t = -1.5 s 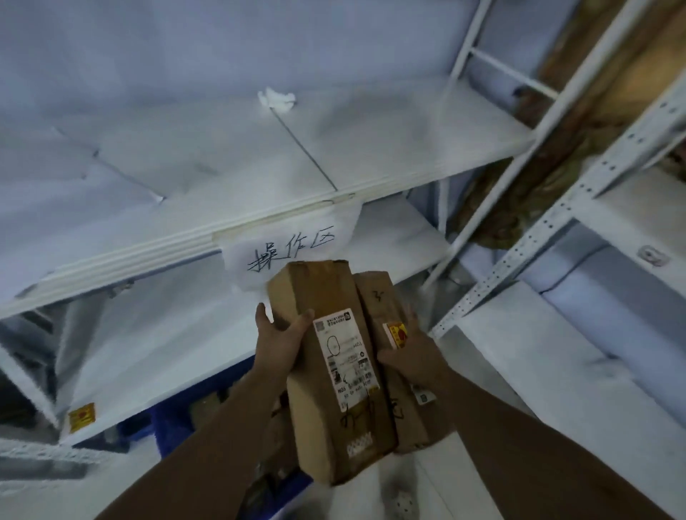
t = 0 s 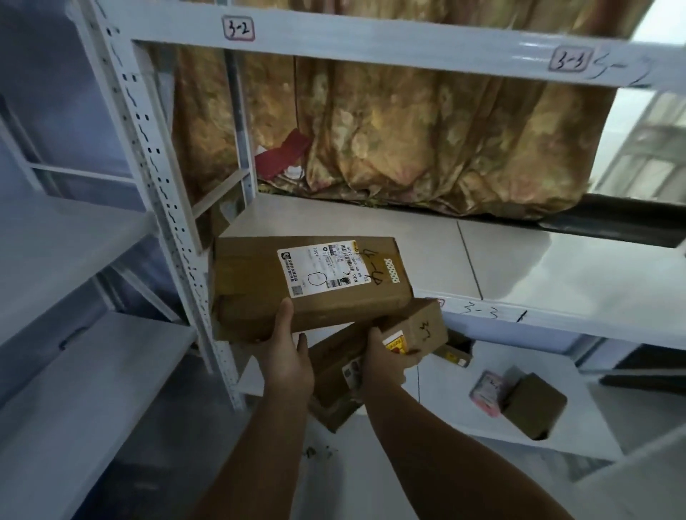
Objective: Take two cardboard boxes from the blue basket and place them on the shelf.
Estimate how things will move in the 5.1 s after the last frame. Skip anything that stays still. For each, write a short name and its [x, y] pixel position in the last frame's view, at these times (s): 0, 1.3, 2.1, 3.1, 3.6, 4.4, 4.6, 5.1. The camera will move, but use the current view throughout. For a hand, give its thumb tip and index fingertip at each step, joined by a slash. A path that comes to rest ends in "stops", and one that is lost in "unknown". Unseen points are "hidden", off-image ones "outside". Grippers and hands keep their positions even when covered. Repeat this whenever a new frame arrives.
long wide cardboard box marked 4-4: [311, 284] [363, 232] [359, 228] [477, 214] [604, 218] [590, 212] [574, 201] [512, 200]
long narrow cardboard box with yellow sticker: [375, 359] [439, 253] [436, 249] [544, 257] outside outside outside outside
left hand: [288, 303]/[271, 311] [380, 236]/[391, 254] [390, 229]/[355, 195] [497, 220]/[439, 190] [642, 224]/[548, 196] [632, 195]/[538, 186] [612, 190]/[525, 178] [537, 188]/[465, 177]
right hand: [374, 327]/[413, 355] [418, 238]/[450, 219] [421, 236]/[450, 225] [523, 253]/[591, 232] [669, 262]/outside outside outside outside

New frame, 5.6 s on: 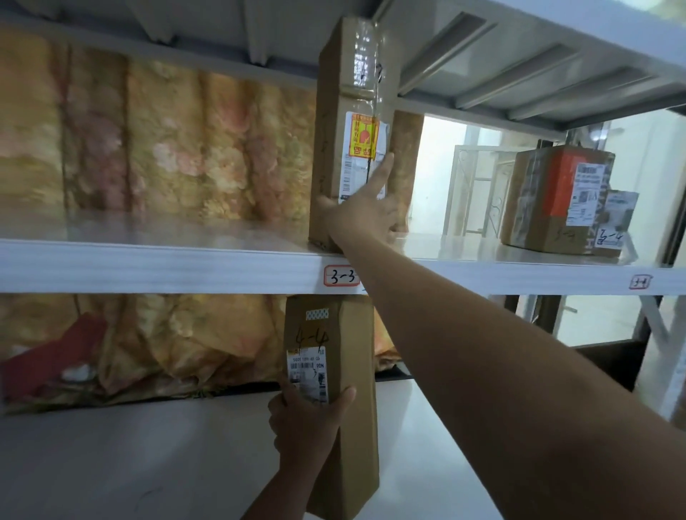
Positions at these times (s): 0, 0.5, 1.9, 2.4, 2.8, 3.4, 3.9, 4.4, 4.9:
long wide cardboard box marked 4-4: [332, 399] [333, 387] [382, 419] [511, 420] [561, 431] [597, 387] [543, 364] [532, 359] [534, 360]
long narrow cardboard box with yellow sticker: [354, 137] [331, 141] [330, 156] [330, 156] hidden hidden hidden hidden hidden
left hand: [352, 385]/[280, 374] [335, 391]/[282, 369] [405, 398]/[310, 381] [534, 417]/[433, 391] [580, 429]/[492, 402] [592, 402]/[547, 376] [530, 391]/[512, 373] [537, 386]/[508, 376] [519, 426]/[486, 412]
right hand: [321, 194]/[395, 155] [287, 202]/[364, 159] [366, 237]/[380, 189] [538, 417]/[534, 410] [592, 480]/[584, 449] [584, 432]/[593, 406] [552, 406]/[545, 374] [537, 402]/[521, 383] [538, 419]/[536, 413]

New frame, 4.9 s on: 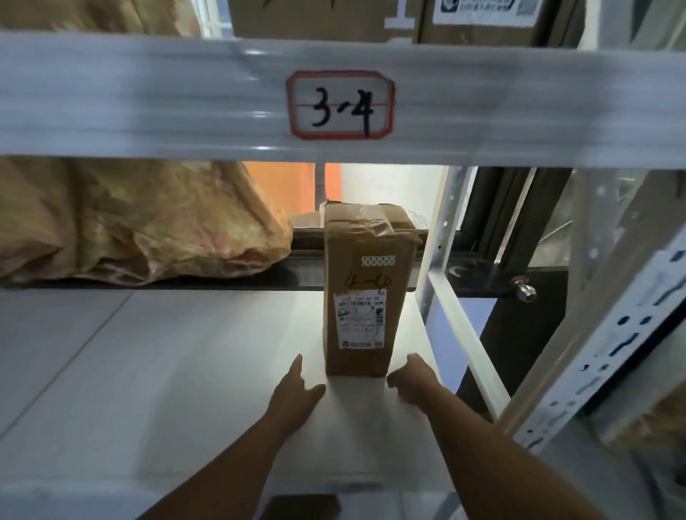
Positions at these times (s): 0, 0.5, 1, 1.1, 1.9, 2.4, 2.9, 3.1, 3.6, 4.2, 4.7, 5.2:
left hand: [325, 380]/[300, 351] outside/[54, 483] unknown
right hand: [374, 372]/[398, 360] [189, 437]/[195, 391] outside outside unknown

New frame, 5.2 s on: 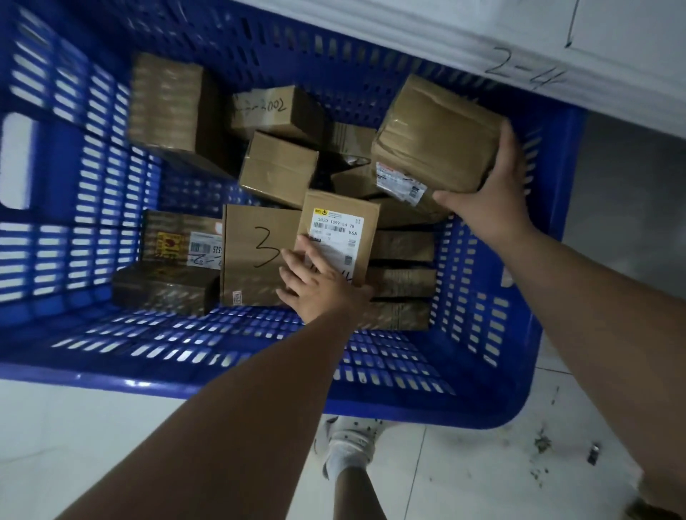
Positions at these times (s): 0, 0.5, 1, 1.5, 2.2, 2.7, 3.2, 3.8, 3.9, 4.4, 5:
small cardboard box marked 4-4: [336, 241] [284, 231] [203, 185] [301, 49] hidden hidden hidden hidden hidden hidden hidden
squat cardboard box marked 3-3: [437, 145] [416, 154] [407, 232] [667, 321] hidden hidden hidden hidden hidden hidden hidden
left hand: [372, 286]/[297, 235] [313, 281]/[239, 214] [274, 259]/[134, 155] unknown
right hand: [434, 194]/[506, 121] [424, 184]/[477, 120] [508, 179]/[502, 164] unknown

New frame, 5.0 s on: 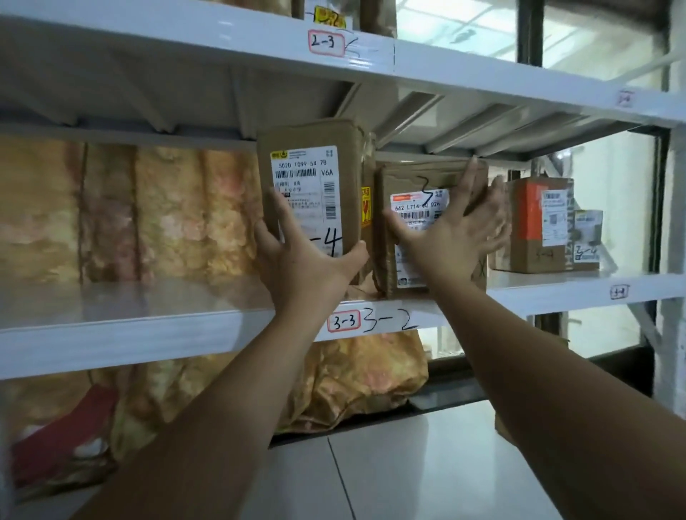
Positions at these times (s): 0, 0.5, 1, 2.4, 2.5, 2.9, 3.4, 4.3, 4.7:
small cardboard box marked 4-4: [316, 202] [358, 201] [334, 198] [348, 222] [368, 228] [420, 294] [427, 423] [417, 496] [487, 441]
squat cardboard box marked 3-3: [431, 228] [427, 230] [413, 232] [377, 253] stops
left hand: [363, 241]/[270, 182] [397, 240]/[309, 186] [362, 251]/[278, 199] [398, 272]/[307, 209] [405, 268]/[312, 218] [380, 317]/[367, 296] [409, 453]/[391, 419] [389, 470]/[406, 485] [481, 424]/[480, 439]
right hand: [387, 205]/[480, 158] [392, 223]/[460, 176] [386, 216]/[429, 196] [388, 216]/[378, 204] [417, 213]/[399, 202] [441, 301]/[409, 286] [451, 460]/[435, 425] [444, 458]/[429, 469] [508, 417]/[494, 429]

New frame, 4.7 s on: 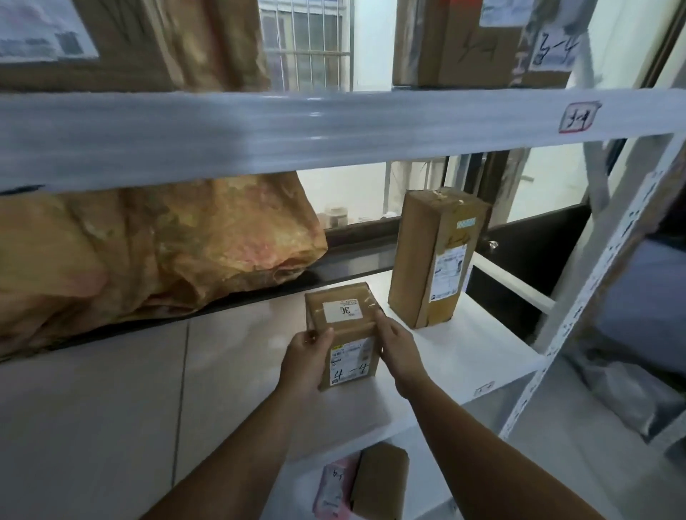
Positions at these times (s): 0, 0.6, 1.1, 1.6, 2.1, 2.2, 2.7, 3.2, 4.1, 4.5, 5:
long wide cardboard box marked 4-4: [437, 257] [445, 249] [456, 244] [459, 249] [459, 249] [459, 249] hidden hidden hidden hidden hidden
small cardboard box marked 4-4: [344, 336] [390, 296] [405, 286] [403, 288] [403, 288] [403, 288] hidden hidden hidden hidden hidden
left hand: [332, 321]/[332, 336] [379, 282]/[370, 286] [391, 271]/[375, 280] [371, 297]/[353, 286] [179, 404]/[178, 366] [78, 436]/[54, 384] unknown
right hand: [375, 309]/[359, 321] [441, 260]/[480, 262] [466, 259]/[476, 262] [448, 308]/[443, 317] [251, 363]/[250, 337] [173, 392]/[173, 353] outside unknown

